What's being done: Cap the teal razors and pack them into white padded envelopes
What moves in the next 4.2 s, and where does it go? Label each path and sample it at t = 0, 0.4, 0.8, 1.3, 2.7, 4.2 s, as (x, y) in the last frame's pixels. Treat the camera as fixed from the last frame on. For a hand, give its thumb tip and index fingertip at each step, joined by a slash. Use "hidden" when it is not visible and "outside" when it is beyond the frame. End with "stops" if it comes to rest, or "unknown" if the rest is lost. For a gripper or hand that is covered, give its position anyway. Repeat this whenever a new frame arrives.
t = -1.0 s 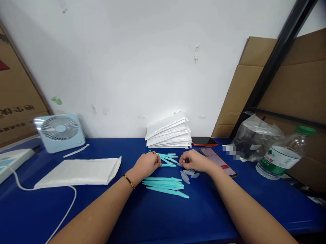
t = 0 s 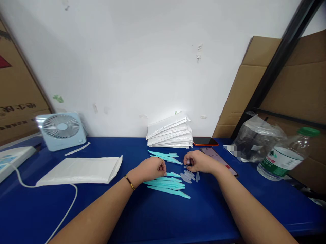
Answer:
teal razor: (168, 174) (168, 166) (169, 165) (168, 168) hidden hidden
left hand: (166, 174)/(164, 174) (164, 166)/(162, 167) (166, 167)/(164, 168) (165, 166)/(163, 169) (166, 164)/(163, 165) (163, 157)/(160, 160)
right hand: (191, 169)/(186, 167) (186, 165)/(181, 165) (180, 167)/(176, 167) (209, 149)/(205, 144) (185, 162)/(182, 162) (184, 155)/(184, 153)

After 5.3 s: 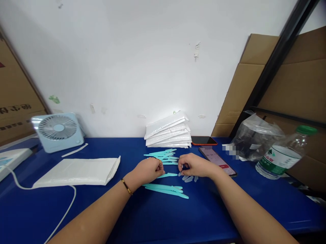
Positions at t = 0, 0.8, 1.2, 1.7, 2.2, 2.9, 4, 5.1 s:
teal razor: hidden hidden hidden (164, 182) (164, 182) (164, 182) (165, 175) (163, 172)
teal razor: (165, 176) (168, 160) hidden hidden hidden hidden hidden hidden
clear plastic razor cap: hidden hidden hidden (197, 191) (197, 191) (197, 191) (184, 168) (186, 179)
left hand: (165, 174)/(162, 175) (166, 164)/(163, 164) (167, 180)/(166, 171) (165, 165)/(163, 167) (163, 160)/(160, 162) (166, 162)/(164, 164) (162, 173)/(162, 176) (157, 173)/(159, 174)
right hand: (183, 174)/(182, 174) (177, 158)/(179, 157) (186, 177)/(184, 172) (185, 164)/(182, 163) (186, 159)/(184, 158) (181, 164)/(177, 163) (186, 170)/(184, 166) (193, 185)/(183, 180)

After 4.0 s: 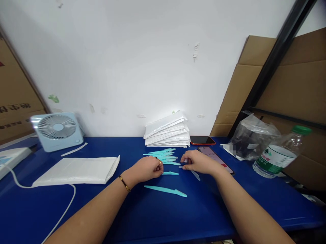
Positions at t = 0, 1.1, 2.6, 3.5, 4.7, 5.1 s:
bunch of teal razors: (165, 157) (165, 157) (165, 157) (165, 157) (172, 161) (179, 177)
teal razor: (166, 190) (166, 190) (168, 191) (167, 164) hidden hidden
clear plastic razor cap: (182, 167) (184, 178) hidden hidden hidden hidden
clear plastic razor cap: (196, 175) hidden (194, 174) (176, 166) hidden hidden
left hand: (161, 172)/(161, 175) (156, 172)/(158, 173) (169, 195)/(170, 182) (165, 166)/(163, 168) (167, 166)/(168, 163) (187, 164)/(183, 163)
right hand: (185, 169)/(182, 165) (192, 184)/(182, 179) (200, 178)/(190, 175) (177, 168)/(177, 168) (179, 161)/(171, 151) (157, 143)/(166, 151)

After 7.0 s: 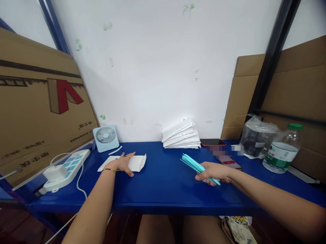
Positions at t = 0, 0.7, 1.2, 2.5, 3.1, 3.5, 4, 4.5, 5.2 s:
white padded envelope: (123, 163) (168, 163) (165, 166) (171, 169) (169, 169) (165, 169) (168, 170) (176, 166) (175, 166)
bunch of teal razors: (200, 169) (195, 161) (192, 167) hidden hidden hidden hidden hidden hidden
left hand: (130, 176)/(133, 153) (183, 168)/(186, 157) (181, 178)/(184, 157) (158, 163)/(150, 157) (156, 170)/(150, 161) (162, 169)/(159, 162) (183, 194)/(179, 176) (172, 187)/(174, 173) (171, 189)/(172, 184)
right hand: (198, 179)/(204, 180) (206, 160)/(202, 161) (202, 169)/(198, 166) (199, 153)/(190, 152) (191, 174)/(189, 170) (190, 185)/(188, 183) (188, 184)/(180, 175) (181, 180)/(178, 174) (181, 189)/(180, 177)

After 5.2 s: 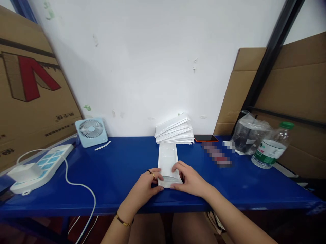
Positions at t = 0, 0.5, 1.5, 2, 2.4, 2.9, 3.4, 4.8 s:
white padded envelope: (168, 165) (168, 164) (143, 148) (139, 130) (147, 130) stops
white padded envelope: (171, 123) (171, 123) (171, 123) (171, 123) (171, 121) (157, 120) (160, 128) (130, 134)
left hand: (162, 188)/(164, 182) (161, 176)/(161, 176) (156, 153)/(156, 153) (140, 134)/(141, 136) unknown
right hand: (172, 188)/(173, 175) (178, 178)/(176, 175) (166, 157)/(166, 151) (177, 149)/(176, 144) (189, 119)/(183, 117) (169, 102)/(167, 105) (181, 138)/(175, 138) (179, 150)/(181, 155)

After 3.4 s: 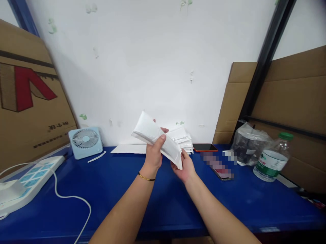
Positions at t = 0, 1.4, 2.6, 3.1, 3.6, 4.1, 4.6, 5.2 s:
white padded envelope: (158, 139) (126, 146) (133, 148) (123, 174) stops
left hand: (164, 135)/(156, 124) (119, 139)/(124, 133) (145, 147)/(141, 134) (161, 164)/(160, 159) (167, 163)/(167, 165) (173, 171)/(170, 172) (171, 166)/(167, 164) (167, 165)/(165, 165)
right hand: (180, 149)/(174, 149) (178, 162)/(180, 168) (185, 176)/(186, 175) (181, 168)/(180, 166) (183, 164)/(183, 164) (182, 170)/(183, 171) (186, 161)/(186, 161) (186, 163)/(187, 163)

